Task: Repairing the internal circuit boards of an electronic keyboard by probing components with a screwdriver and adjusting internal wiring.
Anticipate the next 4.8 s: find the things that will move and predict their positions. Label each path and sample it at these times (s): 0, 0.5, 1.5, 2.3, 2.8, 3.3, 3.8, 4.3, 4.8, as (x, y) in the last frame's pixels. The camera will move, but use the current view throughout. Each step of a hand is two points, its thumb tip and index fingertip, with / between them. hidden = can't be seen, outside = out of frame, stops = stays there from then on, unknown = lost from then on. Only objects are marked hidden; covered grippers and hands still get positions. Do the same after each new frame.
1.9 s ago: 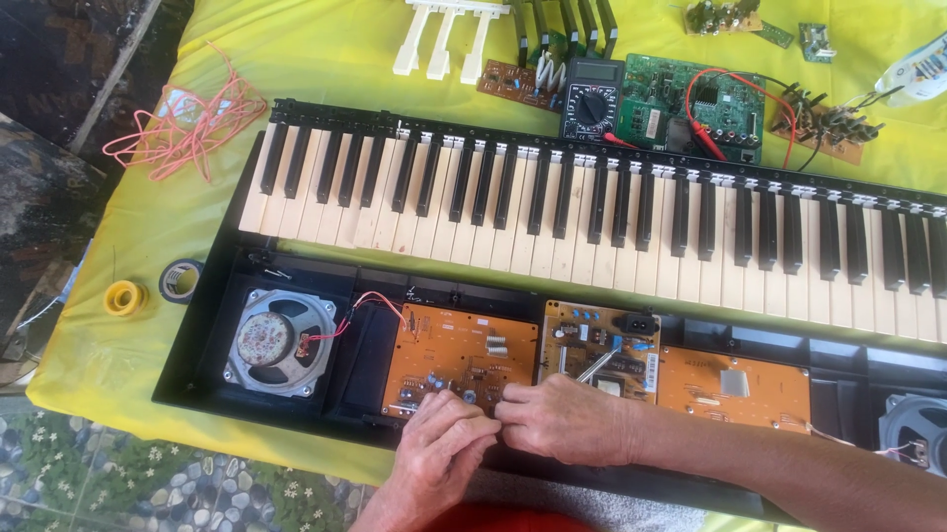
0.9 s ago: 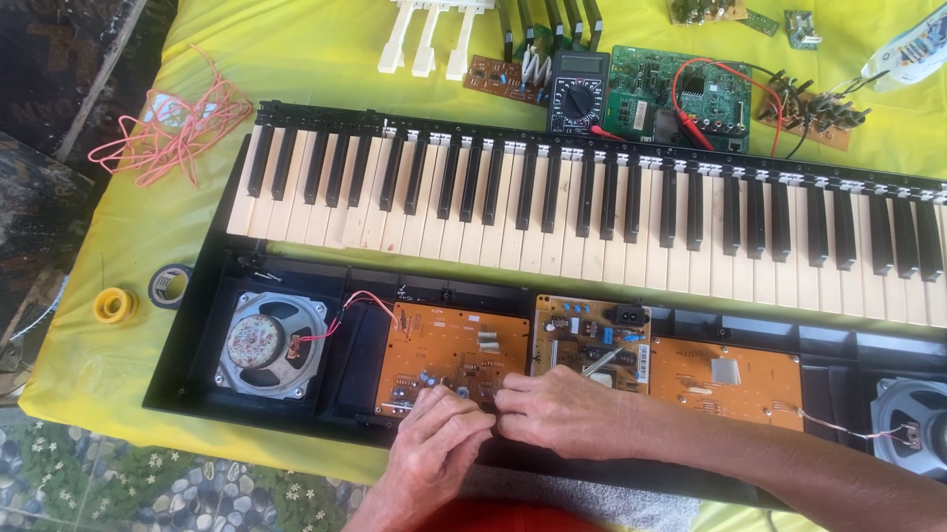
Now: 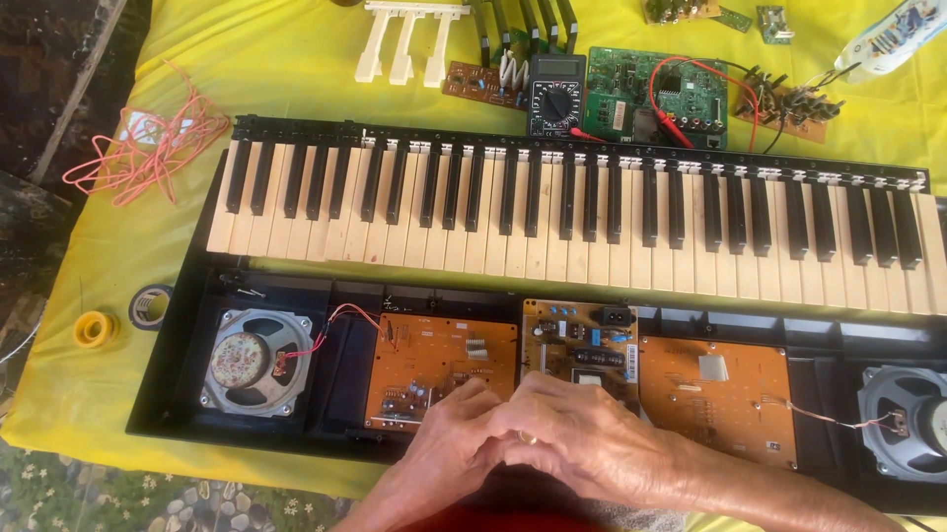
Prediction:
screwdriver with brass-capped handle: (527, 437) (511, 438) (505, 445) hidden hidden hidden hidden hidden hidden
left hand: (527, 437)/(524, 418) (513, 440)/(505, 430) (521, 455)/(493, 438) (512, 432)/(504, 437) (516, 440)/(501, 434) (516, 438)/(497, 441) (497, 419)/(497, 446) (527, 452)/(503, 434) (529, 465)/(500, 435)
right hand: (492, 474)/(490, 428) (484, 462)/(488, 436) (476, 459)/(483, 432) (526, 437)/(472, 459) (500, 445)/(491, 466) (506, 436)/(495, 461) (490, 437)/(496, 458) (481, 439)/(513, 446) (474, 462)/(511, 444)

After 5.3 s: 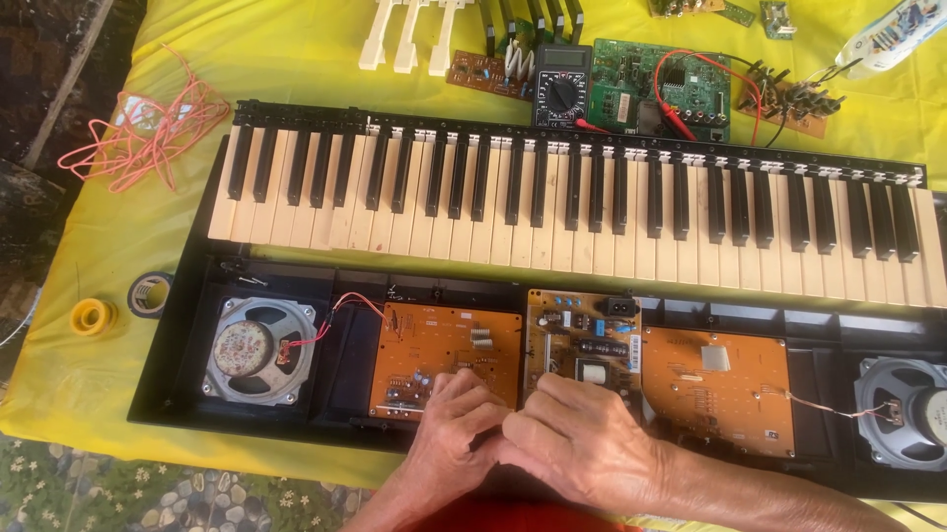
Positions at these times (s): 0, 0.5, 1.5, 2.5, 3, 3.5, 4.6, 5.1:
screwdriver with brass-capped handle: hidden (520, 435) (517, 437) (527, 436) (530, 440) (525, 433) (533, 426) (649, 382)
left hand: (534, 432)/(507, 423) (532, 440)/(515, 418) (536, 443)/(512, 415) (521, 417)/(510, 419) (528, 417)/(514, 417) (530, 442)/(522, 415) (521, 417)/(513, 424) (479, 407)/(493, 388)
right hand: (482, 447)/(520, 435) (491, 435)/(526, 429) (501, 451)/(516, 426) (513, 441)/(508, 433) (517, 449)/(504, 440) (505, 462)/(510, 430) (506, 443)/(523, 415) (646, 407)/(661, 391)

